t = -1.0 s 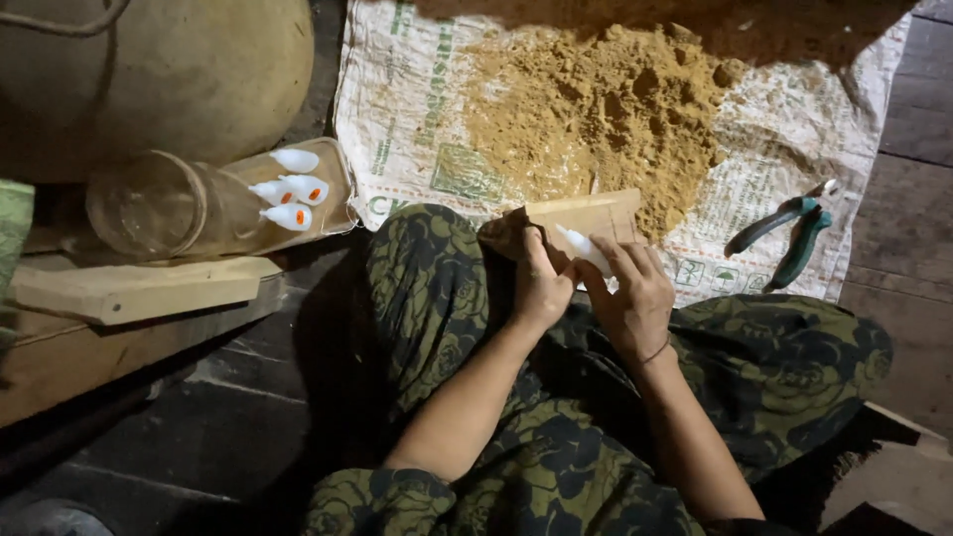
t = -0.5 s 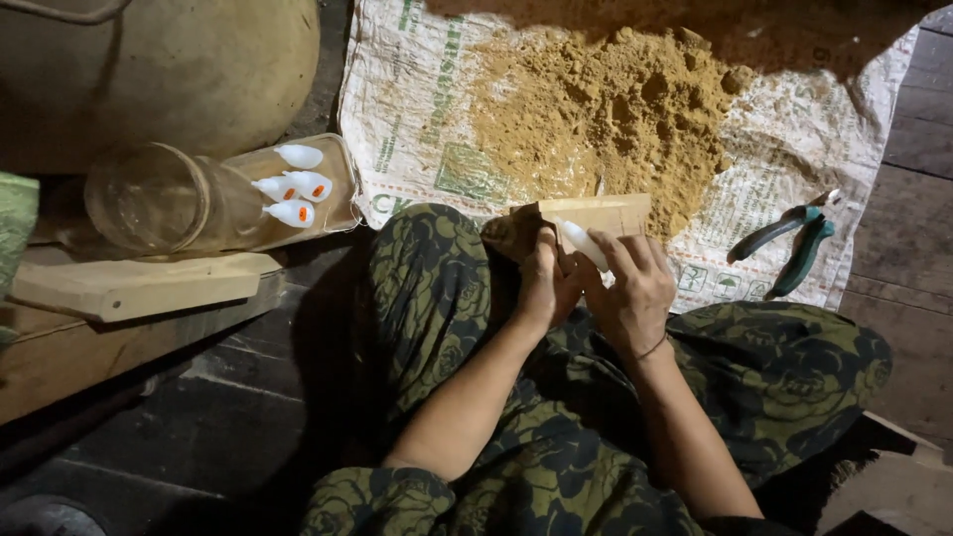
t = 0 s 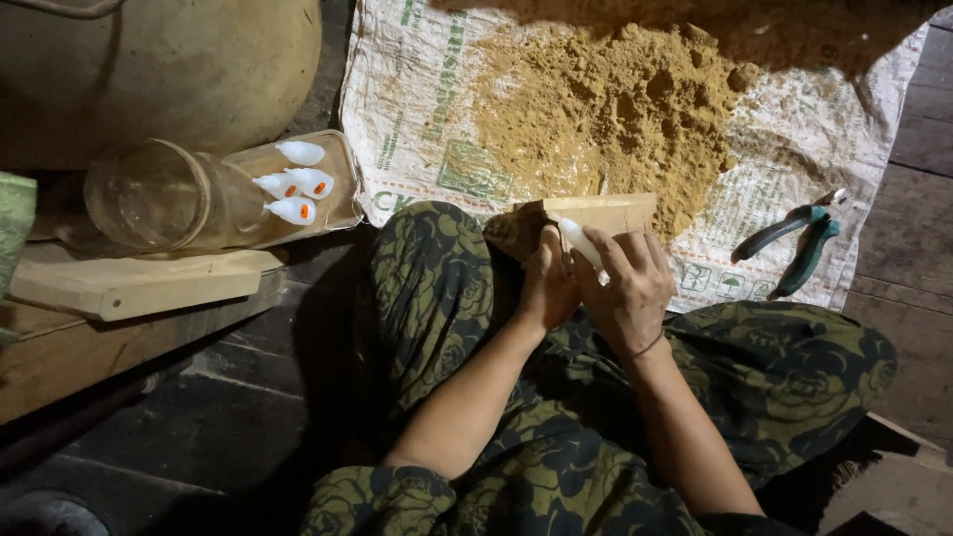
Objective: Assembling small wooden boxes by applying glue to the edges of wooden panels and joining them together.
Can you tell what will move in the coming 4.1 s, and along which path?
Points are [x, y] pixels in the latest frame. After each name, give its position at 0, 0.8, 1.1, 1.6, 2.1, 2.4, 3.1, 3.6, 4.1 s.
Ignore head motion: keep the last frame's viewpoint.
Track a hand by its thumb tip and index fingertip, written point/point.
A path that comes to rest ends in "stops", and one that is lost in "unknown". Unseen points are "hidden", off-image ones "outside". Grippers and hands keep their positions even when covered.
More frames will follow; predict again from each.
small white glue bottle: [581, 244] [576, 244] [574, 244] [573, 243] [576, 244] [579, 241] [594, 239] [603, 239] [613, 240]
right hand: [577, 249]/[585, 232] [574, 248]/[581, 235] [574, 245]/[579, 234] [577, 245]/[576, 235] [581, 251]/[585, 234] [584, 247]/[584, 232] [597, 244]/[598, 235] [606, 248]/[611, 236] [615, 245]/[620, 234]

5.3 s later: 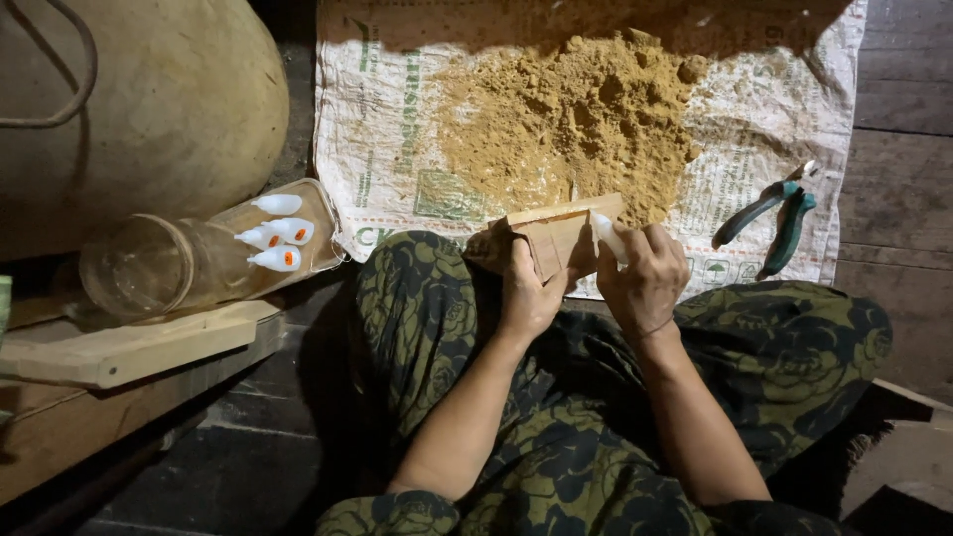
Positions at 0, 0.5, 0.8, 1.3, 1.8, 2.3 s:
small white glue bottle: [609, 237] [618, 235] [620, 236] [628, 232] [690, 206] [692, 206]
right hand: [613, 241]/[615, 233] [620, 240]/[624, 230] [624, 240]/[627, 230] [629, 237]/[634, 230] [679, 214]/[700, 207] [683, 201]/[706, 192]

